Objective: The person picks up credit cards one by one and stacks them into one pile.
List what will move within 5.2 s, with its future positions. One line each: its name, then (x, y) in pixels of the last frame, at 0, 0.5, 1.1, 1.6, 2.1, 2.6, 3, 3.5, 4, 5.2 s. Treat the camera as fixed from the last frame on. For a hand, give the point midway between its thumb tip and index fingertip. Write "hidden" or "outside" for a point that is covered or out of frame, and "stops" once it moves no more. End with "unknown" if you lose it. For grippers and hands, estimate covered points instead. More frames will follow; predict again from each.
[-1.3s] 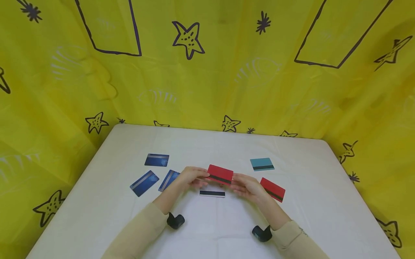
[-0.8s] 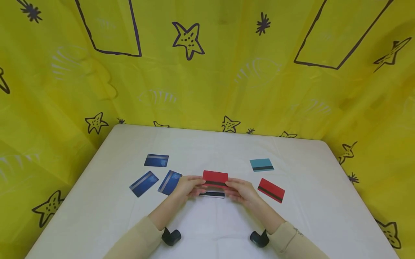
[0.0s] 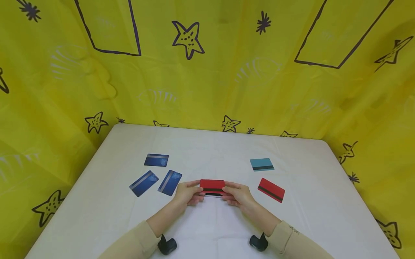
left hand: (204, 185) (204, 187) (205, 188) (204, 188) (204, 188) (204, 188) (210, 182) (234, 177) (251, 177) (261, 177)
right hand: (227, 185) (226, 186) (226, 188) (226, 188) (226, 188) (226, 188) (244, 178) (275, 179) (294, 187) (296, 190)

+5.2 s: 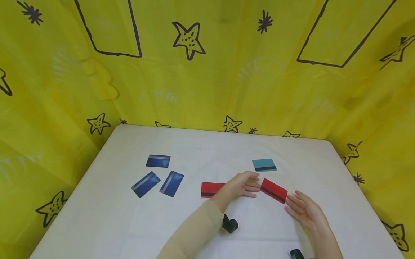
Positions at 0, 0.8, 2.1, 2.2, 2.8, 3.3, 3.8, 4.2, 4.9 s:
red card with black stripe: (274, 191) (272, 190) (268, 190) (266, 190) (262, 184) (253, 181) (241, 182) (233, 183) (220, 186)
left hand: (263, 178) (262, 178) (261, 184) (260, 184) (255, 179) (245, 177) (233, 180) (224, 181) (212, 185)
right hand: (299, 191) (297, 191) (286, 192) (285, 192) (280, 187) (270, 182) (257, 182) (248, 183) (236, 185)

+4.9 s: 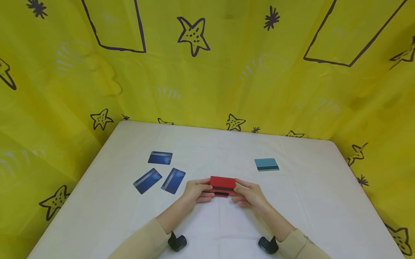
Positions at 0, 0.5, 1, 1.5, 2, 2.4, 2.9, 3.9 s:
red card with black stripe: (222, 185) (217, 187) stops
left hand: (214, 184) (209, 185) (208, 187) (207, 186) (207, 188) (207, 187) (208, 184) (242, 165)
right hand: (238, 184) (232, 186) (231, 187) (230, 187) (231, 187) (231, 187) (238, 183) (278, 161)

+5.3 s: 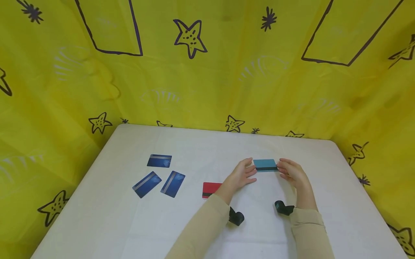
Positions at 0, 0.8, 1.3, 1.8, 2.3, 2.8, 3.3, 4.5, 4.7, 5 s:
teal card with black stripe: (265, 165) (265, 166) (264, 168) (263, 171) (261, 173) (257, 172) (247, 170) (223, 179) (220, 183) (216, 188)
left hand: (255, 161) (255, 160) (252, 160) (250, 161) (251, 164) (249, 166) (240, 167) (215, 178) (212, 183) (209, 187)
right hand: (283, 161) (286, 160) (286, 163) (281, 167) (279, 170) (272, 171) (264, 170) (238, 180) (234, 183) (231, 188)

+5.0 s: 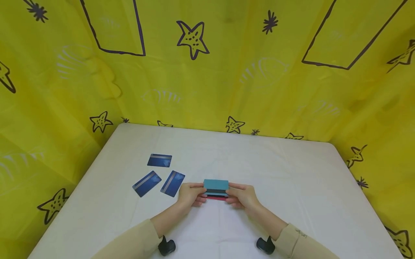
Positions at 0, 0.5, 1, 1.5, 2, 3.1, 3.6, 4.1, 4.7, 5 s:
left hand: (209, 187) (208, 189) (208, 191) (208, 192) (203, 187) (160, 171) stops
right hand: (230, 188) (229, 191) (229, 193) (229, 193) (230, 188) (194, 180) (190, 179) (190, 178) stops

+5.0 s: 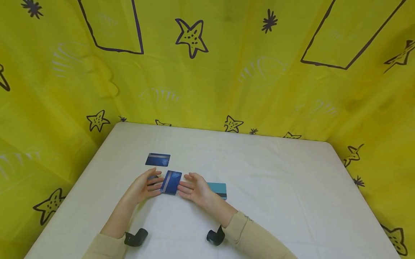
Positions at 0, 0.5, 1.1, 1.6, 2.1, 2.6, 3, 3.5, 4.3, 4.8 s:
blue card with silver stripe: (171, 183) (171, 182) (177, 179) (187, 185) (192, 188) (201, 179) (208, 178) (214, 185) (214, 190) (214, 190)
left hand: (161, 171) (164, 176) (173, 179) (183, 183) (189, 186) (193, 179) (199, 178) (205, 184) (205, 188) (206, 188)
right hand: (189, 175) (189, 175) (195, 173) (201, 178) (205, 182) (215, 178) (221, 180) (226, 187) stops

